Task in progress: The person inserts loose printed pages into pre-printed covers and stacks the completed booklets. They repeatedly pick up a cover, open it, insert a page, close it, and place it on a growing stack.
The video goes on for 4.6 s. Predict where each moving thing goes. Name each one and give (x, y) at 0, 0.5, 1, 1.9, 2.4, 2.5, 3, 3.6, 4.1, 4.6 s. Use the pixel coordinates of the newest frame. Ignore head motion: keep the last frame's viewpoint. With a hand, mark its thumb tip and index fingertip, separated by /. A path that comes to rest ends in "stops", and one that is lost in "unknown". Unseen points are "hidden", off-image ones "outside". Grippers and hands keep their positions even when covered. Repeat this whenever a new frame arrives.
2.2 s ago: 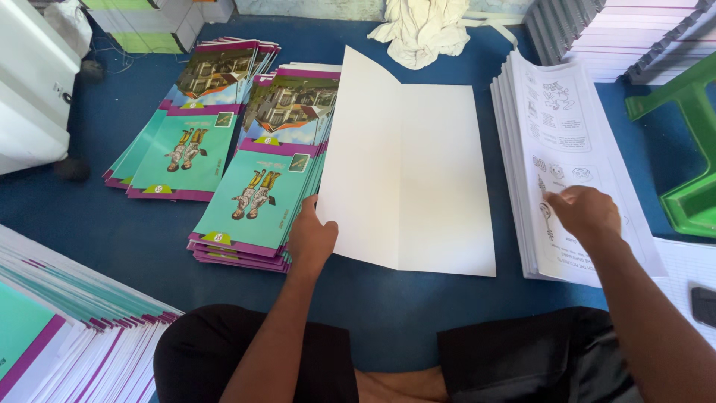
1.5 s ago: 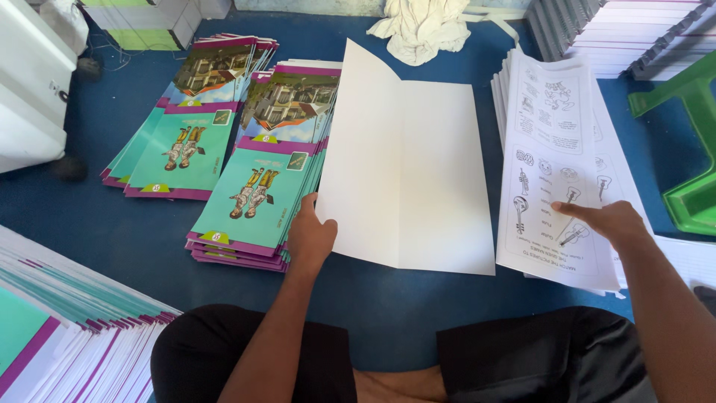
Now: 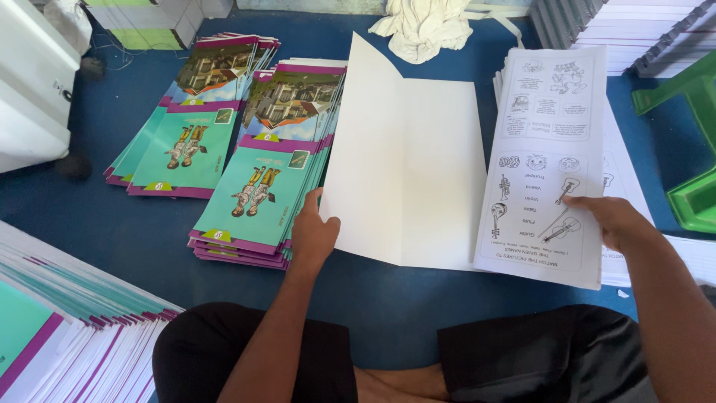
teal and purple booklet cover: (403, 170) (396, 171) (380, 173) (370, 171) (407, 148) (416, 145) (432, 164) (427, 168) (422, 172) (417, 175)
folded white printed pages: (546, 162) (528, 157) (450, 167) (431, 166) (451, 169) (462, 171) hidden hidden hidden hidden
left hand: (333, 220)/(318, 190) (334, 214)/(327, 178) (334, 215)/(330, 178) (344, 216)/(345, 176) (385, 220)/(396, 225) (387, 237)/(395, 228) (379, 250)/(391, 236) (384, 255)/(392, 239) (378, 231)/(381, 222) (378, 227)/(386, 224)
right hand: (565, 200)/(572, 207) (548, 191)/(552, 180) (469, 196)/(472, 187) (450, 197)/(454, 186) (450, 201)/(451, 193) (453, 202)/(452, 196) (483, 183)/(459, 190) (453, 205)/(455, 204) (449, 209)/(450, 206) (445, 208)/(456, 209)

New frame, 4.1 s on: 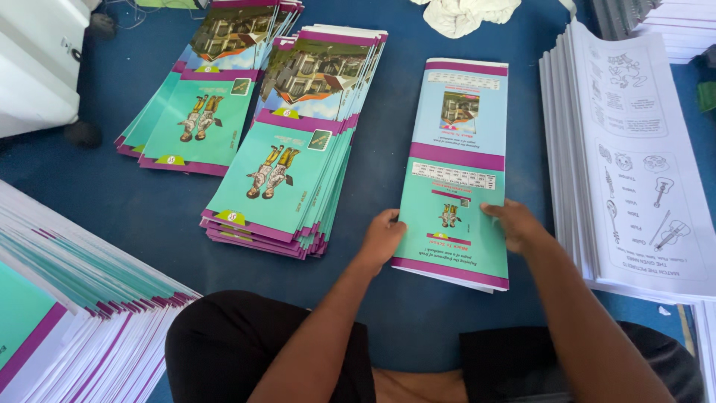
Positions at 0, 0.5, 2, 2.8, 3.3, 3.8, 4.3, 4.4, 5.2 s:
teal and purple booklet cover: (458, 162) (452, 166) (482, 110) (508, 127) (496, 118) (412, 79) (189, 80) (117, 86) outside
left hand: (405, 224)/(408, 214) (408, 221)/(414, 218) (430, 92)/(430, 74) (461, 115)/(453, 88) (449, 98)/(451, 87) (350, 51)/(350, 45) (100, 43)/(102, 36) (18, 46)/(24, 42) outside
right hand: (483, 205)/(483, 201) (481, 204)/(490, 205) (513, 161)/(513, 137) (529, 146)/(550, 99) (516, 153)/(526, 120) (482, 202)/(474, 178) (346, 214)/(334, 171) (302, 222)/(288, 178) outside

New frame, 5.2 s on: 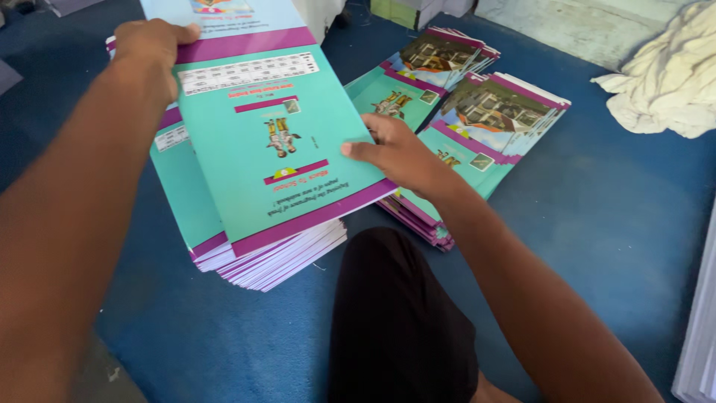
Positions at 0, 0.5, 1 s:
teal and purple booklet cover: (246, 54) (182, 78) (202, 96)
left hand: (194, 28)/(180, 34) (134, 58)/(119, 57) (158, 79)/(153, 75)
right hand: (344, 147)/(340, 134) (281, 154)/(296, 146) (288, 164)/(308, 153)

